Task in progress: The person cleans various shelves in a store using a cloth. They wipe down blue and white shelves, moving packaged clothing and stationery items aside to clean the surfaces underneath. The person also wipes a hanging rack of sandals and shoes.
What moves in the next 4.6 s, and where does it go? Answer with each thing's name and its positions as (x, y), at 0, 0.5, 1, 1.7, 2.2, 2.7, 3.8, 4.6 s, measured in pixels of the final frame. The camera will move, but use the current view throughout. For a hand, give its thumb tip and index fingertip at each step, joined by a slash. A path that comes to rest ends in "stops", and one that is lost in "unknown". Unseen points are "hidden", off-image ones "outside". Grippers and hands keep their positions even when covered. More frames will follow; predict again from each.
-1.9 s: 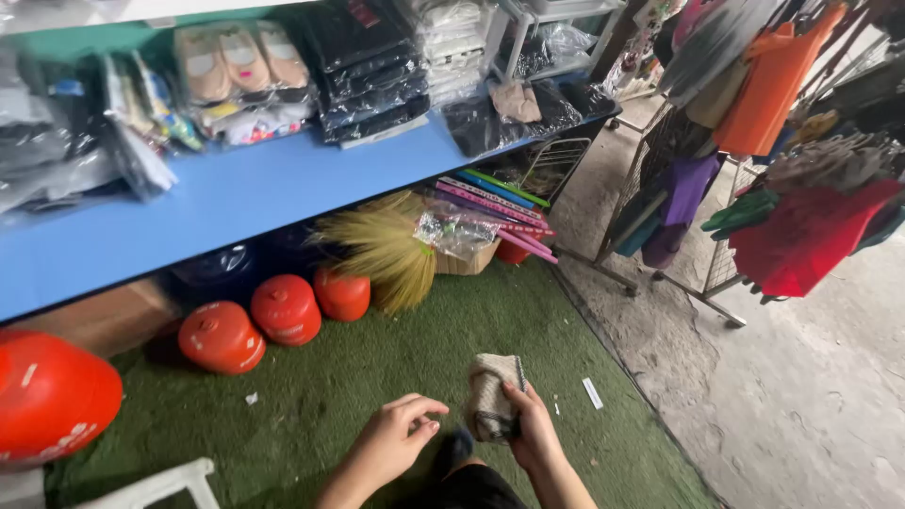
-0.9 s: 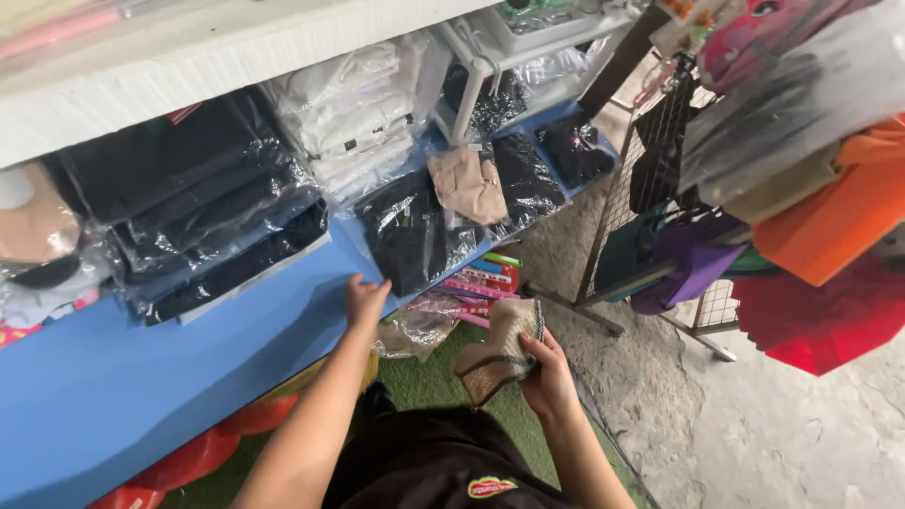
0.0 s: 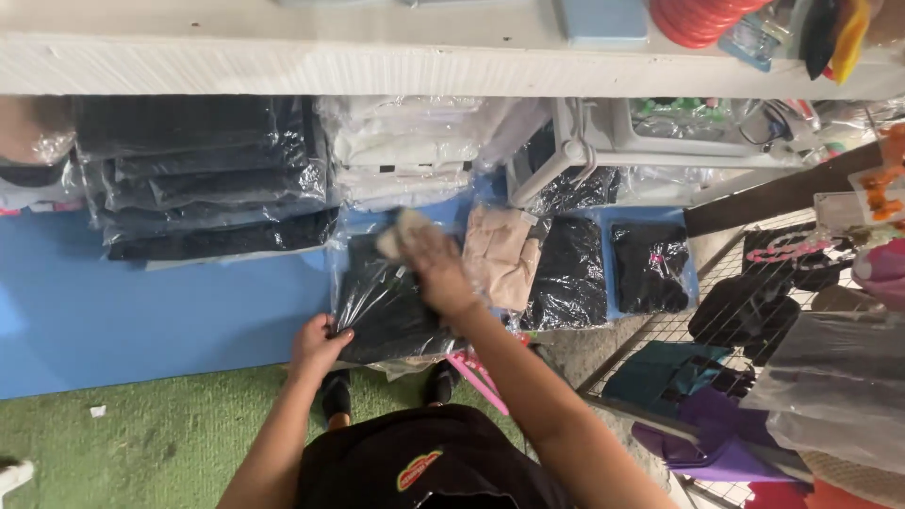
beige cleaning cloth: (413, 243) (360, 293) (376, 316) (501, 350) (350, 309) (443, 283) (441, 370) (425, 268)
large black garment in clear zip bag: (393, 300) (401, 323) (379, 351) (327, 432) (398, 334) (393, 354) (386, 364) (264, 393)
left hand: (354, 331)/(343, 328) (349, 306)/(339, 304) (343, 300)/(336, 298) (363, 372)/(377, 368) (377, 413)/(398, 374) (343, 326)/(337, 299) (357, 327)/(345, 305) (244, 398)/(243, 374)
right hand: (428, 271)/(403, 238) (371, 320)/(344, 292) (383, 359)/(348, 324) (519, 368)/(513, 348) (343, 361)/(324, 332) (429, 328)/(417, 285) (462, 364)/(456, 350) (401, 267)/(426, 236)

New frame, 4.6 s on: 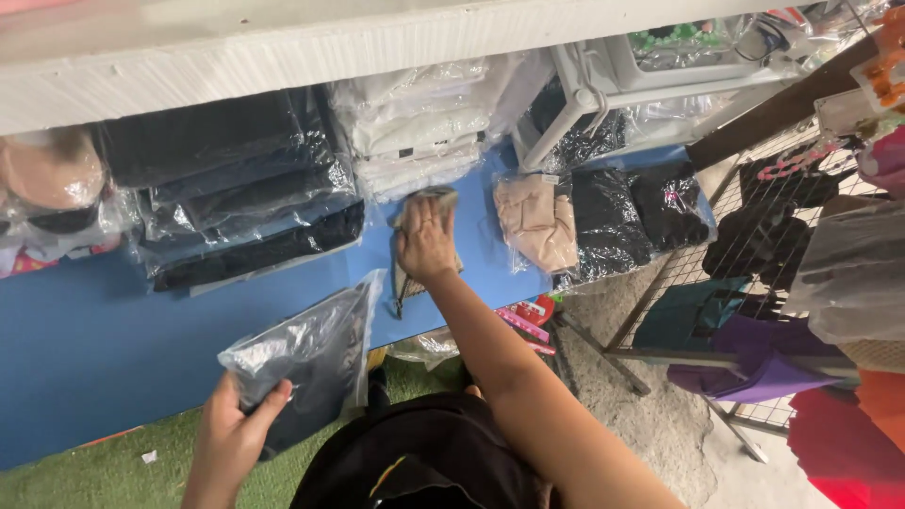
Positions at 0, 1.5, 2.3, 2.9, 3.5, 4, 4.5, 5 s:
beige cleaning cloth: (424, 229) (492, 277) (566, 350) (488, 275) (404, 278) (387, 254) (393, 217) (405, 329)
large black garment in clear zip bag: (304, 365) (372, 266) (319, 278) stops
beige garment in clear bag: (536, 222) (536, 222) (490, 196) (398, 259) (397, 254) (385, 265) (380, 295) (393, 275)
left hand: (283, 385)/(276, 364) (415, 334)/(409, 317) (489, 210)/(462, 212) (400, 286)/(367, 251) (404, 327)/(388, 298) (413, 344)/(408, 307) (373, 285)/(365, 254) (397, 248)/(386, 211)
right hand: (401, 234)/(417, 198) (484, 304)/(483, 273) (601, 358)/(597, 344) (506, 294)/(502, 255) (383, 297)/(373, 261) (359, 289)/(337, 266) (408, 249)/(386, 226) (422, 373)/(383, 361)

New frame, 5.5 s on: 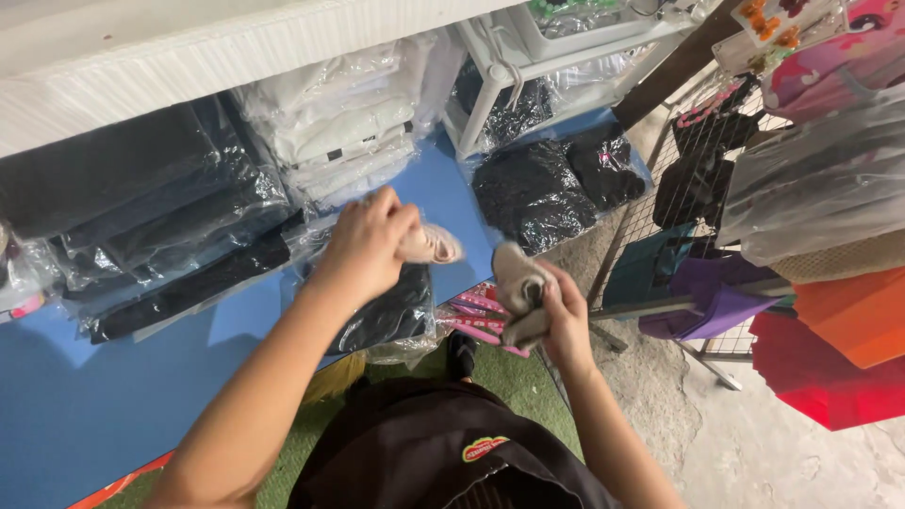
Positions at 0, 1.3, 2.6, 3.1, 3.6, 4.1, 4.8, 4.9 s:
beige cleaning cloth: (520, 294) (487, 262) (562, 172) (607, 185) (603, 218) (650, 242) (519, 189) (530, 193)
beige garment in clear bag: (421, 243) (430, 258) (451, 174) stops
medium black garment in clear bag: (533, 195) (533, 195) (556, 217) (561, 199) (566, 197) (582, 191) (524, 240) (522, 241)
left hand: (396, 264)/(409, 232) (384, 286)/(394, 244) (516, 287)/(541, 259) (530, 273)/(552, 247) (530, 270)/(544, 236) (547, 243)/(557, 195) (481, 248)/(481, 239) (485, 246)/(486, 238)
right hand: (545, 281)/(533, 264) (513, 301)/(505, 274) (552, 175)/(551, 150) (595, 202)/(595, 171) (594, 240)/(604, 207) (665, 255)/(680, 225) (533, 216)/(512, 185) (550, 221)/(534, 186)

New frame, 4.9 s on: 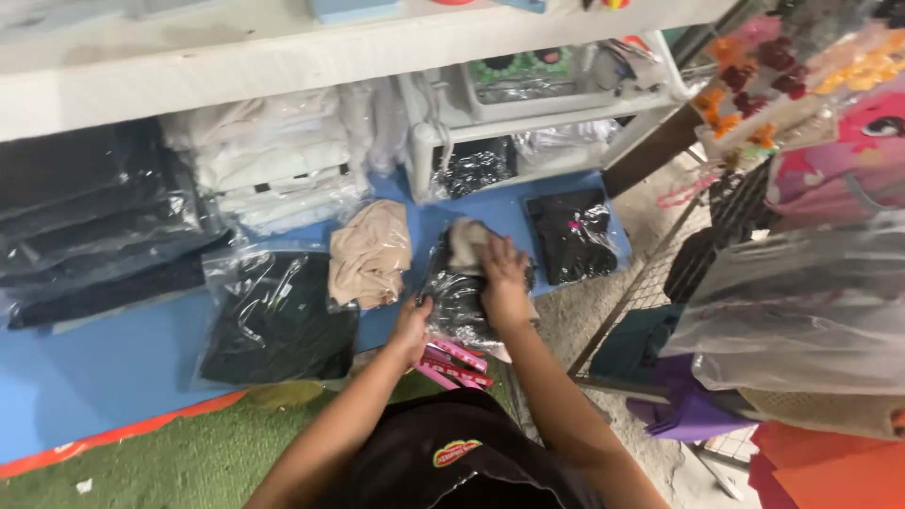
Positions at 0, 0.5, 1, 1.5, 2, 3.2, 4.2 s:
beige cleaning cloth: (475, 249) (525, 264) (522, 308) (493, 335) (397, 277) (428, 304) (541, 256)
medium black garment in clear bag: (467, 294) (242, 291) (206, 278) (237, 299) stops
bagged black garment with pink sticker: (573, 236) (573, 236) (573, 236) (445, 274) (455, 275) (454, 275) (438, 262)
left hand: (430, 295)/(435, 286) (315, 315)/(318, 280) (362, 336)/(343, 286) (415, 294)/(395, 245) (410, 319)/(402, 290) (401, 268)/(379, 253) (412, 281)/(417, 261)
right hand: (494, 278)/(478, 243) (546, 294)/(539, 270) (565, 279)/(591, 286) (492, 294)/(501, 274) (395, 312)/(384, 285) (435, 345)/(422, 327) (555, 249)/(564, 222)

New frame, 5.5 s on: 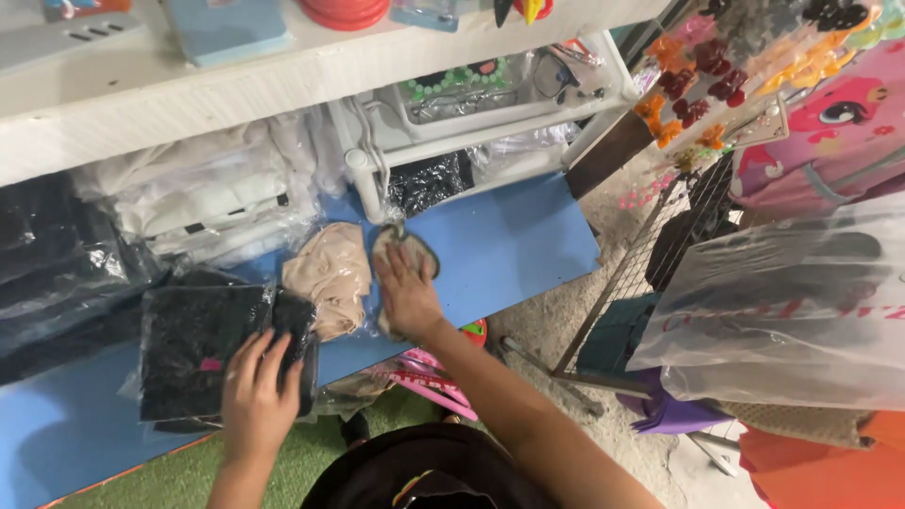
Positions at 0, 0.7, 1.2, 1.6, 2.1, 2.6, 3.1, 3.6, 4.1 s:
beige cleaning cloth: (403, 263) (595, 233) (530, 257) (433, 240) (428, 243) (518, 289) (431, 259) (335, 251) (317, 255)
beige garment in clear bag: (328, 279) (342, 245) (417, 243) (413, 240) (416, 235) (433, 225) (194, 244) (230, 294) (231, 301)
medium black garment in clear bag: (294, 339) (294, 339) (294, 339) (294, 339) (294, 339) (294, 339) (294, 339) (197, 346) (228, 342)
bagged black garment with pink sticker: (208, 352) (204, 305) (204, 305) (204, 305) (204, 305) (204, 305) (204, 305) (180, 342) (166, 333)
left hand: (304, 367)/(286, 335) (334, 234)/(306, 222) (424, 249)/(380, 204) (436, 302)/(396, 232) (430, 295)/(390, 230) (432, 273)/(442, 258) (178, 302)/(179, 299) (185, 347)/(200, 350) (206, 352)/(220, 349)
right hand: (383, 289)/(378, 253) (568, 246)/(596, 216) (537, 252)/(551, 231) (420, 237)/(412, 203) (404, 275)/(402, 243) (541, 280)/(546, 269) (451, 249)/(450, 230) (311, 282)/(305, 248) (309, 289)/(291, 261)

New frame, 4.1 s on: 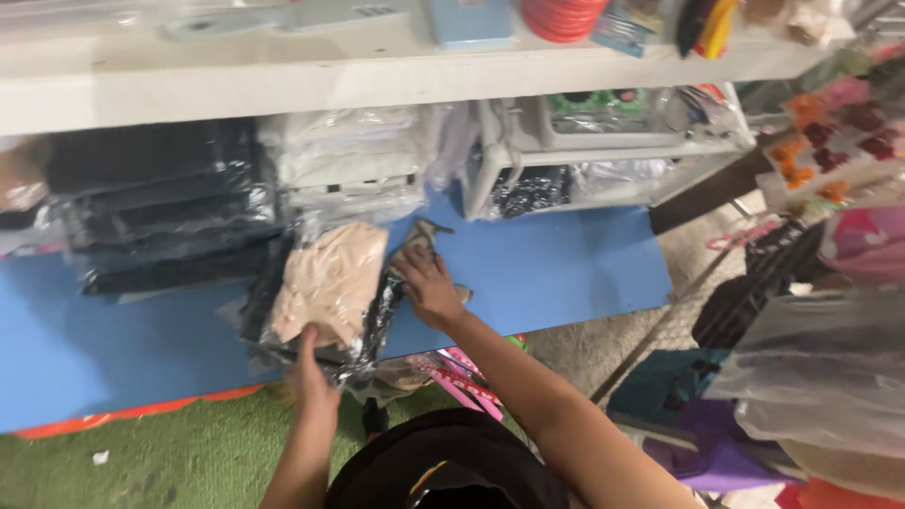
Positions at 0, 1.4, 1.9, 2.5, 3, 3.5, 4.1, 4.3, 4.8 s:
beige cleaning cloth: (421, 254) (572, 263) (462, 277) (541, 277) (605, 278) (539, 252) (628, 250) (525, 279) (535, 374)
beige garment in clear bag: (331, 284) hidden hidden (333, 403) (447, 261) (418, 245) (407, 237) (417, 237) (490, 296)
bagged black garment with pink sticker: (269, 304) hidden hidden (345, 319) (425, 303) (418, 287) (404, 287) (415, 285) (460, 247)
right hand: (407, 285)/(397, 256) (545, 274)/(562, 248) (450, 311)/(452, 273) (400, 368)/(397, 350) (594, 312)/(599, 280) (522, 285)/(527, 252) (602, 268)/(608, 245) (527, 268)/(530, 244) (522, 330)/(522, 305)

